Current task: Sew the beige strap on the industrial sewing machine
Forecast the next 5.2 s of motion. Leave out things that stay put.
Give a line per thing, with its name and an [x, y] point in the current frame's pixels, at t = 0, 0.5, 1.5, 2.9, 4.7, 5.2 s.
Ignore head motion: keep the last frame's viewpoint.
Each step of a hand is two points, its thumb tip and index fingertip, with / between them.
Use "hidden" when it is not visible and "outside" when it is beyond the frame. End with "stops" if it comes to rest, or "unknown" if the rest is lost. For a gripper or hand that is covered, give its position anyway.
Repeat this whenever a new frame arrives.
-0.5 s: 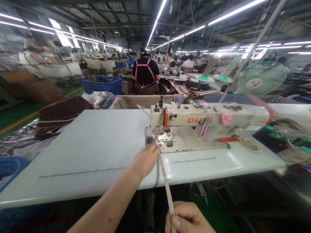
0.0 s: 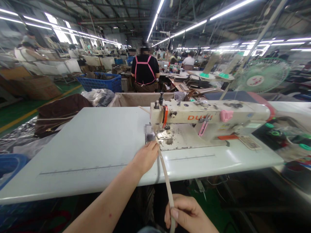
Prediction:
long beige strap: [165, 172] [164, 172] [165, 172] [163, 169] [164, 168] [162, 166]
right hand: [169, 209]/[165, 227] [168, 212]/[164, 229] [168, 198]/[165, 215] [165, 206]/[162, 213] unknown

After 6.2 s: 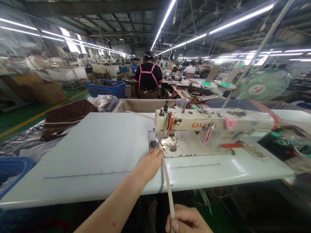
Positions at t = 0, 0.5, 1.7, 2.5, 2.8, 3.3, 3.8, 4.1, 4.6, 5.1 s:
right hand: [170, 219]/[165, 232] [173, 221]/outside [172, 211]/[168, 228] [171, 209]/[169, 231] [171, 211]/[171, 227] [169, 198]/[165, 204] [171, 202]/[168, 216] [173, 205]/[169, 222] [172, 205]/[169, 223] [168, 207]/[169, 212]

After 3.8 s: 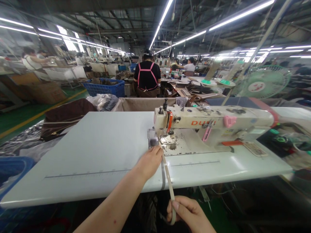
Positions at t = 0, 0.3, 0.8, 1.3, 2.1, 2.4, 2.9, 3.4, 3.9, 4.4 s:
right hand: [171, 199]/[168, 213] [173, 202]/[169, 218] [172, 202]/[169, 220] [168, 204]/[169, 208] [172, 202]/[168, 215] [171, 203]/[168, 219] [172, 204]/[169, 223] [168, 206]/[168, 210] [171, 198]/[167, 209] [172, 199]/[168, 212]

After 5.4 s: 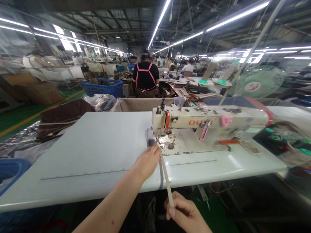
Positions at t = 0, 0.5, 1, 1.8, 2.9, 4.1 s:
right hand: [168, 208]/[167, 220] [165, 196]/[162, 206] [167, 199]/[164, 216] [168, 202]/[166, 220] [169, 198]/[166, 213] [165, 213]/[165, 219]

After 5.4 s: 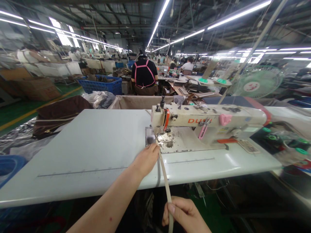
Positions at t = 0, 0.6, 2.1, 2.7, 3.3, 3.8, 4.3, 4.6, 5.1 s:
right hand: [167, 203]/[164, 223] [165, 202]/[163, 223] [166, 196]/[163, 213] [167, 198]/[163, 213] [165, 190]/[160, 194] [167, 197]/[164, 216] [167, 200]/[165, 219] [167, 200]/[165, 218] [165, 201]/[166, 214]

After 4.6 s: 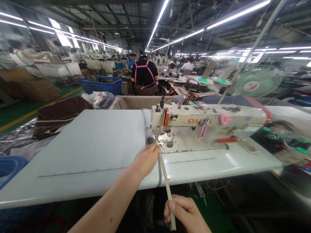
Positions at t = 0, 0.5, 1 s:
right hand: [168, 200]/[165, 218] [165, 202]/[166, 214] [160, 204]/[157, 210]

